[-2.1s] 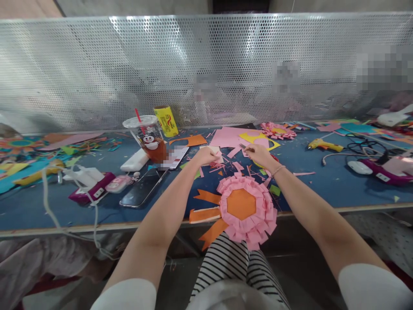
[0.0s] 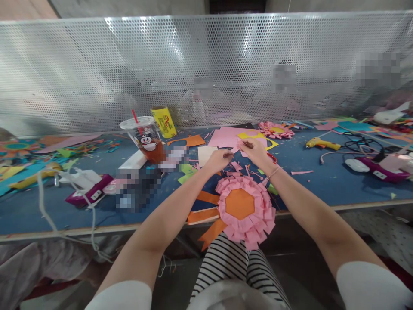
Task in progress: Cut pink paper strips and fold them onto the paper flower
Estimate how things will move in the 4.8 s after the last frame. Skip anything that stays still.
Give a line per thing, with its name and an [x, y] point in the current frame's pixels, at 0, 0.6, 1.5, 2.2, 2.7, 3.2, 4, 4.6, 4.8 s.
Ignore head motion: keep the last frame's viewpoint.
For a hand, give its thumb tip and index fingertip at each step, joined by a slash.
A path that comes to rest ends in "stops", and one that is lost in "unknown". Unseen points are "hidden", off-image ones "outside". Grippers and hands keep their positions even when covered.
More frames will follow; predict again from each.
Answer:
left hand: [231, 158]/[235, 157] [232, 149]/[233, 150] [232, 149]/[231, 145] [233, 149]/[231, 148] [235, 149]/[233, 148] [233, 150]/[231, 149] [236, 149]/[234, 144] stops
right hand: [239, 145]/[239, 146] [236, 153]/[233, 153] [235, 150]/[233, 150] [235, 152]/[234, 152] [235, 149]/[235, 151] [235, 151]/[234, 153] [236, 146]/[245, 140] [235, 147]/[237, 148] [236, 147]/[238, 148]

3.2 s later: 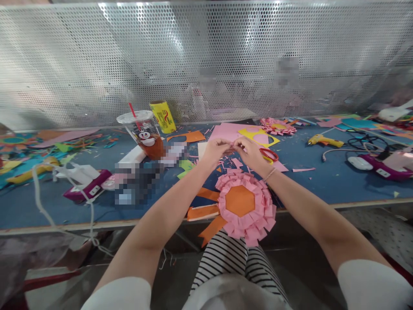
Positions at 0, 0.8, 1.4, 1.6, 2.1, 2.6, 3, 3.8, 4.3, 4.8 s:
right hand: [236, 147]/[235, 149] [237, 142]/[246, 136] [236, 143]/[238, 143] [237, 143]/[238, 144] [234, 145]/[235, 142] [237, 143]/[237, 144] [236, 143]/[236, 145] [235, 161]/[233, 160] [237, 164]/[233, 158] [243, 146]/[241, 146]

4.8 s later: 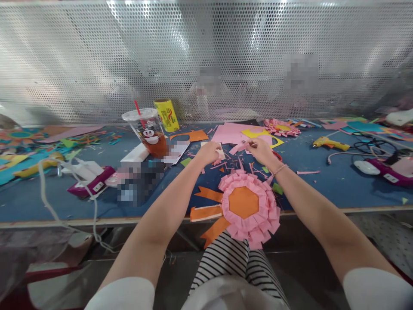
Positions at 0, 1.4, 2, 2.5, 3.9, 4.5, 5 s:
red and yellow scissors: [276, 156] [271, 145] [277, 146] stops
curled pink paper piece: [281, 167] [281, 167] [278, 161] [271, 140] [278, 148] [292, 146] [292, 146]
left hand: [215, 155]/[222, 151] [224, 155]/[226, 156] [223, 155]/[226, 156] [223, 154]/[227, 155] [228, 148]/[230, 141] [209, 131]/[212, 133] [208, 129]/[212, 131]
right hand: [246, 147]/[244, 147] [270, 149]/[273, 150] [270, 161]/[272, 149] [274, 130]/[275, 128] [279, 146]/[278, 147] [262, 161]/[258, 154] [262, 153]/[259, 147]

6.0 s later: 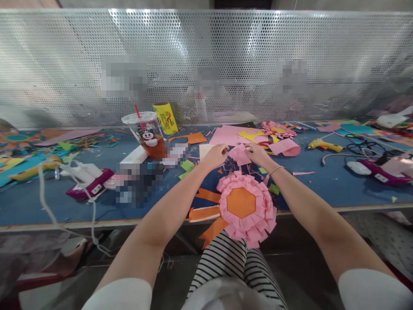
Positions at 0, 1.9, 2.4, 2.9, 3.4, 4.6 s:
pink paper square: [240, 154] [231, 149] [235, 147] [232, 142] [237, 139] [235, 137]
left hand: [227, 154]/[230, 152] [225, 149]/[223, 147] [232, 150]/[228, 150] [229, 149]/[226, 146] [232, 147]/[230, 142] [233, 146]/[228, 139]
right hand: [245, 152]/[243, 147] [265, 143]/[264, 142] [240, 148]/[240, 146] [241, 152]/[236, 145] [240, 145]/[241, 147] [237, 148]/[238, 146]

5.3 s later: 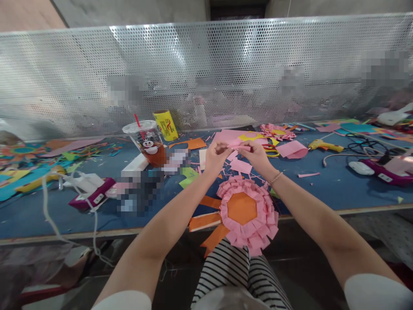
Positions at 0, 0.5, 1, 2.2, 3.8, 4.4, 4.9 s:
pink paper square: [236, 146] [237, 145] [236, 146] [234, 144] [239, 155] [235, 155] [232, 156]
left hand: [233, 150]/[228, 146] [233, 150]/[229, 145] [232, 148]/[228, 146] [226, 148]/[222, 145] [238, 155]/[231, 157] [232, 149]/[229, 155] [228, 149]/[228, 151]

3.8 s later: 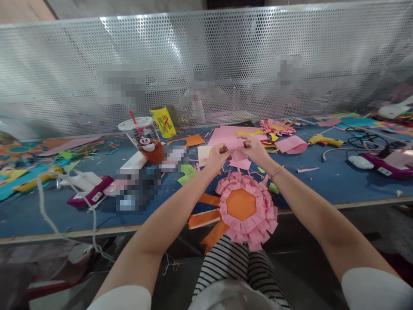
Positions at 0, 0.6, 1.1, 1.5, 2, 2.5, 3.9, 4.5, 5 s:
pink paper square: [237, 152] [233, 152] [230, 152] stops
left hand: [236, 151]/[229, 153] [230, 145]/[227, 151] [226, 145]/[226, 147] [225, 145]/[227, 146] [225, 143]/[226, 147] [226, 143]/[225, 147] [227, 143]/[227, 144] stops

